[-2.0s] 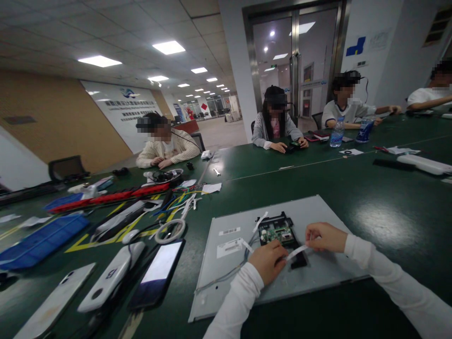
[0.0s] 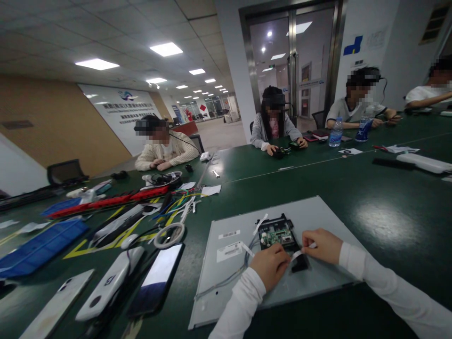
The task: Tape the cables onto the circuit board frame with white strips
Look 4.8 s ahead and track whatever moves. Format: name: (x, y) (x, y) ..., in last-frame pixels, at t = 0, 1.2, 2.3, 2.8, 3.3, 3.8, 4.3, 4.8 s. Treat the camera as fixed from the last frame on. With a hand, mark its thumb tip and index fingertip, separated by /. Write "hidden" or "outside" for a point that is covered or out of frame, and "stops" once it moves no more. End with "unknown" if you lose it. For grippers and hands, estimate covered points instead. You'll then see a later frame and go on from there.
left hand: (286, 265)/(292, 263) (288, 266)/(293, 265) (279, 266)/(289, 268) (279, 265)/(286, 270) stops
right hand: (304, 250)/(306, 249) (314, 246)/(317, 241) (308, 250)/(313, 245) (309, 251)/(314, 247) (312, 249)/(316, 245) (316, 247)/(318, 244) stops

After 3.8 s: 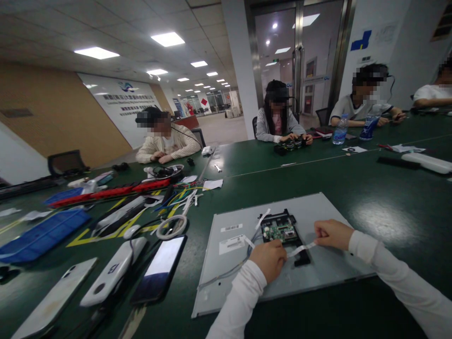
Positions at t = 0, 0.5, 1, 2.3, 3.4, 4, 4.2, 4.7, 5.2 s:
left hand: (281, 260)/(287, 263) (281, 259)/(287, 264) (280, 260)/(287, 263) (280, 260)/(287, 264) (284, 260)/(296, 254) (284, 260)/(298, 254) (284, 260)/(297, 254) (282, 261)/(296, 258) (280, 262)/(293, 260)

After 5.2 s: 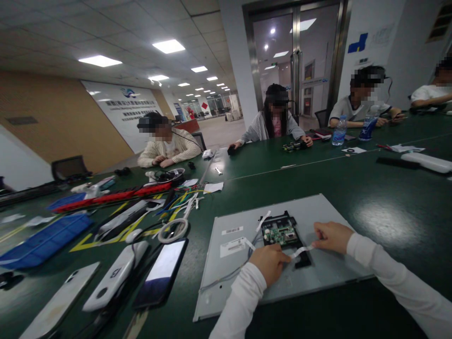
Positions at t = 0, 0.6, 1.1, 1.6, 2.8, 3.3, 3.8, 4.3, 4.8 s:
large grey metal panel: (275, 254) (275, 254) (275, 254) (275, 254) (275, 254) (275, 254) (275, 254) (288, 254) (296, 273)
left hand: (281, 263)/(294, 261) (277, 259)/(286, 262) (244, 239)/(249, 235) (250, 246)/(252, 236) unknown
right hand: (315, 244)/(320, 239) (317, 239)/(321, 238) (316, 241)/(321, 239) (314, 239)/(320, 238) (313, 234)/(313, 234) (320, 241)/(318, 240) (337, 235)/(335, 229) (365, 252)/(369, 243) (385, 292)/(391, 274)

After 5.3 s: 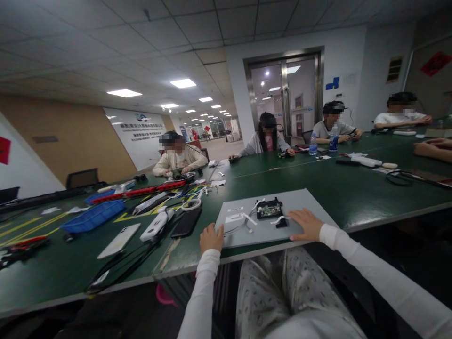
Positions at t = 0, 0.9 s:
large grey metal panel: (269, 217) (298, 204)
left hand: (221, 226)/(215, 224) (243, 218)/(235, 211)
right hand: (293, 239)/(288, 215) (303, 219)/(305, 200)

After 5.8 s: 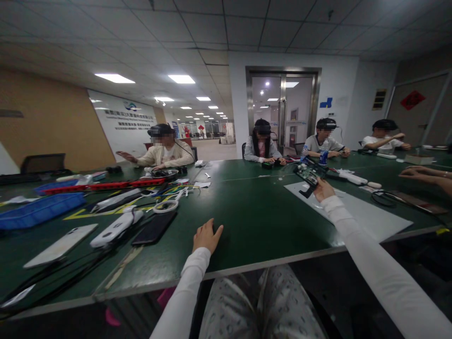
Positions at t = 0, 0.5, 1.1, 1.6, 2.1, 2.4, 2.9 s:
circuit board in black frame: (307, 176) (253, 216) (253, 219) (250, 220) (248, 219) stops
left hand: (221, 226)/(214, 219) (215, 232)/(211, 222) (220, 222)/(221, 221) (238, 233)/(234, 221) stops
right hand: (317, 178)/(318, 177) (261, 211)/(263, 211) (260, 224)/(263, 217) (262, 226)/(260, 215) stops

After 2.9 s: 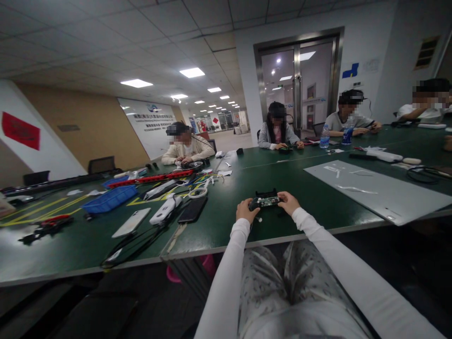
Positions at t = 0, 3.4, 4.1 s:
circuit board in black frame: (267, 201) (263, 210) (253, 211)
large grey metal panel: (367, 187) (329, 199) hidden
left hand: (258, 209)/(253, 200) (262, 222)/(257, 194) (251, 226)/(249, 195)
right hand: (279, 204)/(278, 195) (395, 238)/(393, 227) unknown

